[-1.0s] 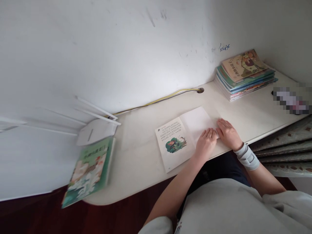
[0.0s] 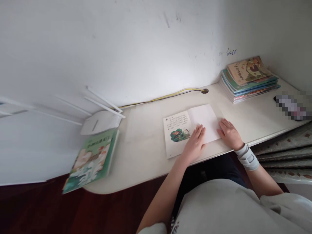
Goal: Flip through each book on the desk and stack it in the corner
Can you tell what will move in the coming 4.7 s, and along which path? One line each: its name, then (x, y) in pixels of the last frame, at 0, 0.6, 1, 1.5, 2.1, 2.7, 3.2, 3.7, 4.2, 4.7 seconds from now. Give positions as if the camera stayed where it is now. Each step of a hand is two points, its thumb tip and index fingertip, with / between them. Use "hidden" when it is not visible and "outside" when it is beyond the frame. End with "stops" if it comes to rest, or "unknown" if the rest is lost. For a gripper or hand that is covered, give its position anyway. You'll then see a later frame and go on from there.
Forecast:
pink children's book: (191, 130) (193, 129) (196, 128) (198, 128) (198, 128) (198, 128) (199, 127) (199, 129) (200, 127) (210, 124)
left hand: (204, 142)/(206, 129) (172, 140)/(161, 134) (173, 141)/(165, 135) (176, 142)/(170, 137) (177, 141)/(172, 136) (184, 153)/(172, 137) (182, 149)/(174, 138) (175, 136)/(179, 136) (185, 136)/(181, 125) (185, 127)/(194, 127)
right hand: (219, 130)/(218, 124) (193, 137)/(191, 130) (198, 135)/(195, 127) (202, 133)/(198, 126) (197, 131)/(196, 121) (189, 118)/(194, 109) (192, 120)/(197, 108) (191, 150)/(196, 128) (225, 129)/(229, 118) (204, 142)/(202, 124)

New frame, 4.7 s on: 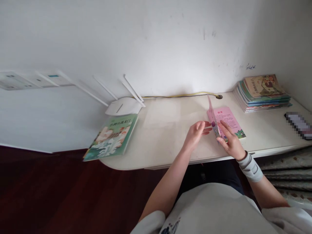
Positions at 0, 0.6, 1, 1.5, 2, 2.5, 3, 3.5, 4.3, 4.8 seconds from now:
pink children's book: (225, 124) (224, 122) (222, 124) (220, 125) (222, 123) (221, 124) (218, 125) (221, 125) stops
left hand: (204, 121)/(209, 124) (217, 124)/(216, 130) (208, 141)/(205, 130) (202, 143)/(195, 131) (200, 143)/(194, 132) (201, 141)/(194, 132) (202, 141)/(194, 132) unknown
right hand: (217, 139)/(217, 123) (216, 138)/(221, 119) (219, 135)/(213, 125) (217, 135)/(209, 125) (208, 138)/(202, 136) (206, 141)/(200, 138) (202, 122)/(198, 114) (200, 119)/(201, 111) (200, 120)/(202, 115) (201, 121)/(203, 116)

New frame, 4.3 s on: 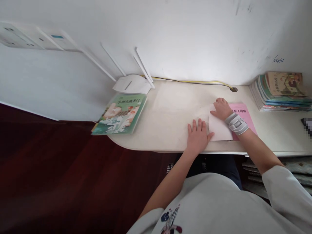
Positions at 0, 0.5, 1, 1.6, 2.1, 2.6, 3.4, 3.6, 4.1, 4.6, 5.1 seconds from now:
clear plastic book cover: hidden hidden hidden (197, 118) (198, 121) (200, 119) (199, 120) (216, 118) (222, 120) (219, 122) (220, 123)
right hand: (211, 111)/(214, 106) (212, 113)/(214, 107) (211, 112)/(212, 109) (216, 105)/(216, 98) (215, 128)/(216, 112) (217, 130)/(215, 117) (219, 124)/(217, 112) (227, 111)/(222, 106) (218, 109)/(217, 102) (215, 115)/(215, 106) (213, 115)/(215, 106)

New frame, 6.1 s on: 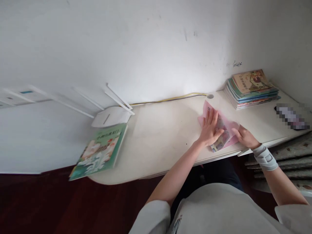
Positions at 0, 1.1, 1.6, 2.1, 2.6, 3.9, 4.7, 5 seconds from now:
pink children's book: (219, 129) (215, 138) (216, 139) (212, 136) (208, 133) (208, 133) (205, 132) (205, 131)
clear plastic book cover: (218, 129) (215, 137) (216, 137) (212, 134) (208, 131) (208, 131) (205, 130) (204, 129)
left hand: (225, 130)/(217, 111) (199, 128)/(194, 133) (197, 134)/(194, 127) (195, 127)/(195, 119) (207, 131)/(205, 122) (185, 122)/(187, 122) (210, 129)/(204, 119) (202, 128)/(199, 120)
right hand: (232, 132)/(227, 125) (234, 130)/(233, 132) (234, 125)/(235, 123) (216, 117)/(212, 108) (203, 131)/(205, 123) (220, 115)/(219, 114) (198, 125)/(195, 120) (203, 130)/(204, 120)

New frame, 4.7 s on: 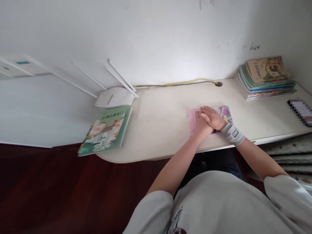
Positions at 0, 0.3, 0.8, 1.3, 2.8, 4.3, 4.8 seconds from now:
pink children's book: (212, 121) (211, 120) (211, 122) (210, 122) (221, 125) (263, 70) (264, 65)
clear plastic book cover: (212, 119) (210, 117) (211, 121) (211, 120) (222, 125) (263, 70) (264, 65)
left hand: (216, 118)/(211, 108) (209, 116)/(205, 108) (193, 114)/(191, 110) (190, 108)/(191, 103) (206, 113)/(207, 114) (194, 138)/(196, 132) (196, 138)/(196, 132)
right hand: (205, 112)/(202, 107) (210, 119)/(211, 109) (216, 114)/(216, 106) (208, 110)/(207, 106) (238, 126)/(239, 136) (285, 66)/(280, 69) (259, 71)/(262, 63)

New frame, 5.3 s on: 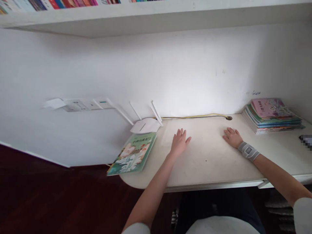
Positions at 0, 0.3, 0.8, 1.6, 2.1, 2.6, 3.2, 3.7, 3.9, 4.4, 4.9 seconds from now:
green children's book: (133, 153) (133, 153) (133, 153) (133, 153) (133, 153) (136, 153) (180, 135) (205, 147) (205, 148) (206, 149) (207, 146)
clear plastic book cover: (177, 135) (178, 134) (191, 119) (217, 145) (217, 148) stops
left hand: (190, 138)/(187, 132) (188, 137)/(182, 133) (194, 129)/(196, 126) (194, 160)/(186, 150) (216, 170)/(211, 157) (150, 153)/(138, 150) (168, 140)/(167, 134) (196, 147)/(197, 143) (195, 151)/(194, 146) (198, 157)/(194, 153) (199, 154)/(198, 146)
right hand: (223, 136)/(224, 131) (224, 136)/(224, 131) (217, 142)/(218, 129) (226, 164)/(221, 156) (228, 166)/(225, 155) (230, 166)/(227, 156) (229, 164)/(227, 156) (229, 164)/(227, 155) (230, 164)/(227, 155) (221, 167)/(219, 157) (222, 167)/(220, 157)

